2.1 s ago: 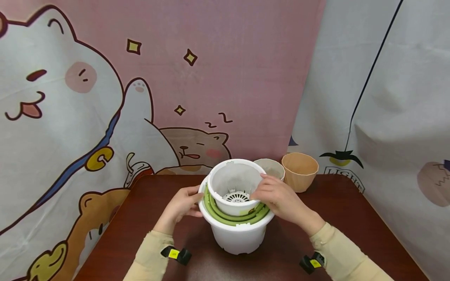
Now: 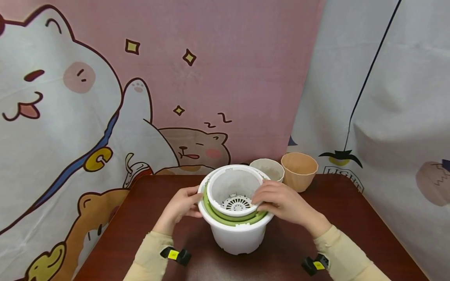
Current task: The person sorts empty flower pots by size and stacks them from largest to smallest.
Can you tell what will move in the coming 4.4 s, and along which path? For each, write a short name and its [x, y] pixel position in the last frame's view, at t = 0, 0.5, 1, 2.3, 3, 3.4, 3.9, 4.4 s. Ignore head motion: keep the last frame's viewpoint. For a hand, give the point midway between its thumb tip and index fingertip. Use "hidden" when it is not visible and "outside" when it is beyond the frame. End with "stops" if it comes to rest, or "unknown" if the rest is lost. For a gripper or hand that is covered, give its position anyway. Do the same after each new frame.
right hand: [260, 209] [268, 197] [278, 189] [295, 186] [303, 184] [307, 183] [309, 180] [306, 177]

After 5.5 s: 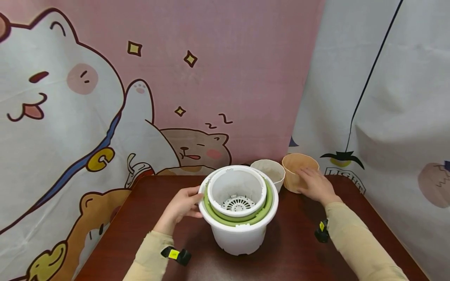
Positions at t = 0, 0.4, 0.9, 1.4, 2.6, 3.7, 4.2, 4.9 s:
peach-orange flower pot: [300, 173] [301, 173] [302, 173] [304, 175] [309, 184] [312, 184] [311, 179] [305, 172]
right hand: [302, 180] [304, 182] [308, 183] [312, 185] [321, 187] [330, 186] [331, 183] [324, 178]

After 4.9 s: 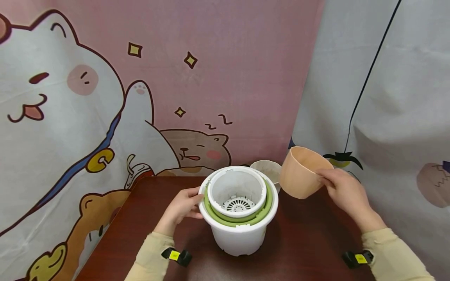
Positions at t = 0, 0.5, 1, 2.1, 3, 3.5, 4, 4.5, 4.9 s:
peach-orange flower pot: [304, 173] [297, 165] [292, 157] [271, 151] [251, 161] [245, 170] [241, 180] [239, 184] [238, 185]
right hand: [324, 178] [318, 172] [313, 168] [295, 163] [278, 173] [270, 181] [264, 189] [262, 194] [260, 197]

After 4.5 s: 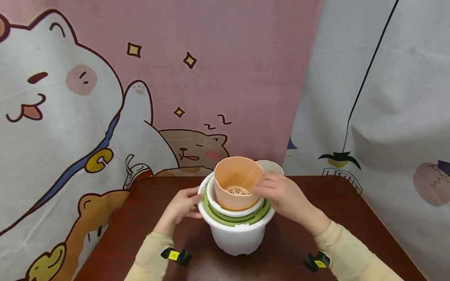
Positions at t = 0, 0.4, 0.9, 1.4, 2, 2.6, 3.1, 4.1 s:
right hand: [261, 194] [259, 197] [257, 199] [256, 201] [256, 199] [255, 200] [256, 200] [273, 192]

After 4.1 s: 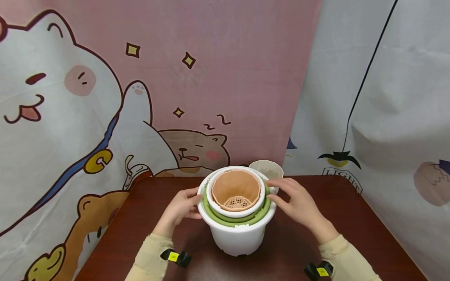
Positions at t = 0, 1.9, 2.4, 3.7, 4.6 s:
right hand: [273, 192] [293, 196] [295, 195] [286, 183] [277, 183]

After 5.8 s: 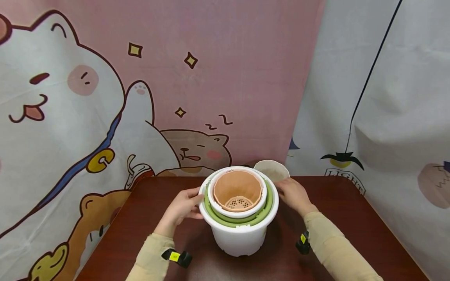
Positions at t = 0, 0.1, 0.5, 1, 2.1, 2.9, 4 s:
small cream flower pot: [271, 175] [272, 175] [277, 177] [279, 181] [287, 183] [290, 167] [285, 147]
right hand: [279, 190] [279, 190] [283, 191] [286, 191] [297, 189] [306, 176] [305, 160]

